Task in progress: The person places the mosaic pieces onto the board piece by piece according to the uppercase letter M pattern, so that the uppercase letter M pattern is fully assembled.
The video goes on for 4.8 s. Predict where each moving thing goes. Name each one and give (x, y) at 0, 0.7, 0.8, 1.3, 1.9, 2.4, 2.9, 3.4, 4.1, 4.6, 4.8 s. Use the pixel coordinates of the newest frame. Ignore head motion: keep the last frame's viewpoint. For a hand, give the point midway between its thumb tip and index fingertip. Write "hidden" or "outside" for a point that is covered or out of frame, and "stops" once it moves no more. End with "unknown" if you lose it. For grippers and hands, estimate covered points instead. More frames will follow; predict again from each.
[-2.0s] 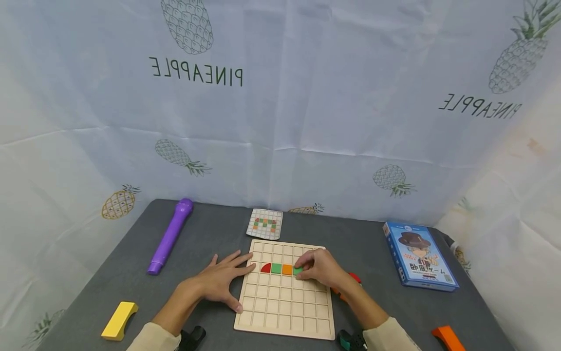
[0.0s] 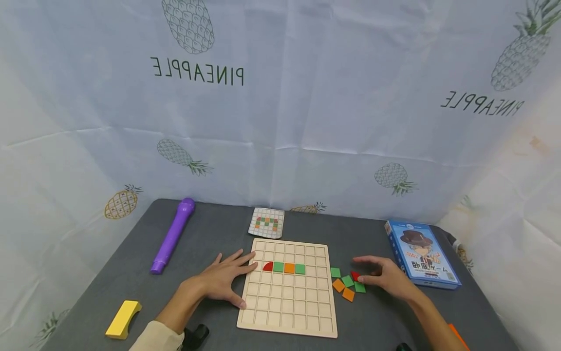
red quarter-circle tile: (356, 276) (356, 276) (356, 276) (358, 277) (358, 276) (355, 264) (337, 264) (323, 264) (312, 268) stops
right hand: (357, 272) (356, 279) (355, 279) (356, 282) (356, 280) (353, 267) (336, 268) (320, 268) (308, 274) stops

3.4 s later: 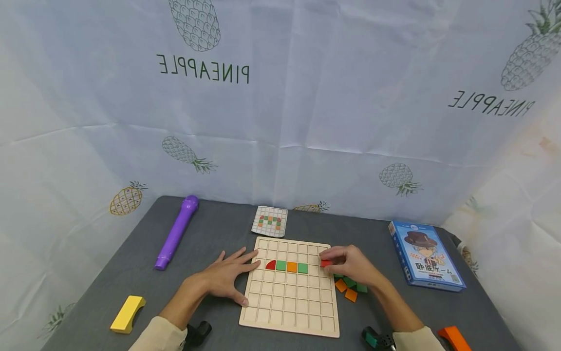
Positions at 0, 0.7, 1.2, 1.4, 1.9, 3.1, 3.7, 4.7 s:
red quarter-circle tile: (326, 263) (315, 268) stops
right hand: (323, 268) (311, 273) (310, 276) (310, 275) (310, 276) (339, 254) (340, 274) (337, 279)

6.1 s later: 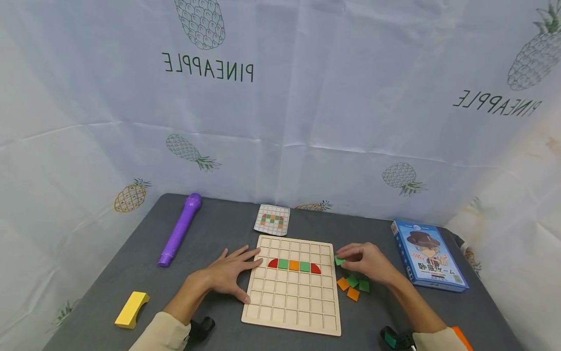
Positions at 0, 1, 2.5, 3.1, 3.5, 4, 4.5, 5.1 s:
green square tile: (339, 260) (304, 265) (273, 274) stops
right hand: (340, 265) (303, 269) (271, 281) (269, 281) (268, 282) (269, 283) (270, 278) (288, 276)

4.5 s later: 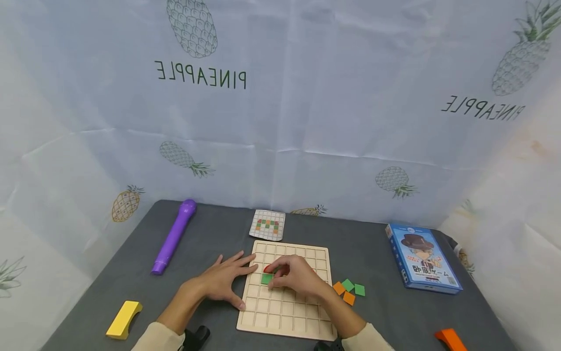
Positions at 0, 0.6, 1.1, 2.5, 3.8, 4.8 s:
orange square tile: (338, 289) (338, 289) (338, 289) (339, 288) (343, 286) (330, 276)
right hand: (266, 283) (283, 281) (325, 271) (339, 293) (340, 290) (328, 280)

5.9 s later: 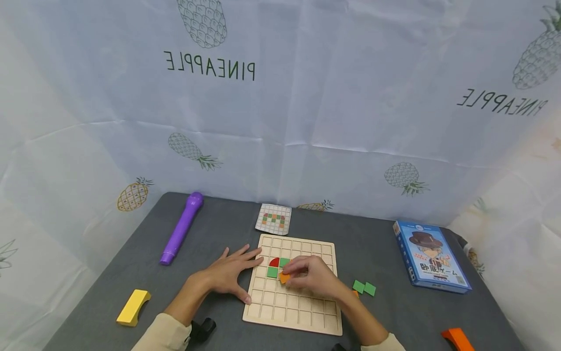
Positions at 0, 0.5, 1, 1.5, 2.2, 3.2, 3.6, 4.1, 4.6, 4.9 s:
orange square tile: (284, 278) (273, 284) stops
right hand: (282, 283) (271, 290) (269, 291) (268, 292) (268, 293) (313, 273) (345, 273) (356, 286) (354, 290) (354, 291)

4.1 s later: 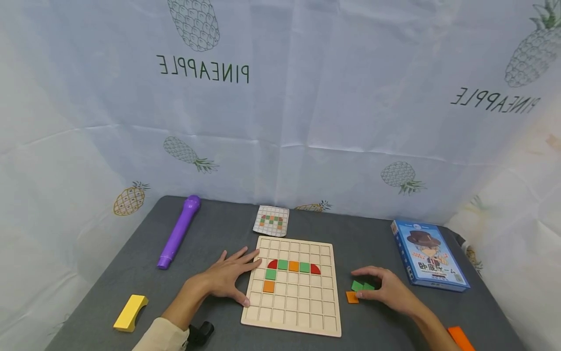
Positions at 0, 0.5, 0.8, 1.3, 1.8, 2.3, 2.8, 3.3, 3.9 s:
green square tile: (357, 286) (357, 286) (357, 287) (357, 287) (358, 285) (355, 276) (343, 267) (325, 270) (302, 276)
right hand: (355, 286) (352, 290) (353, 291) (353, 293) (354, 290) (352, 280) (343, 273) (325, 277) (301, 281)

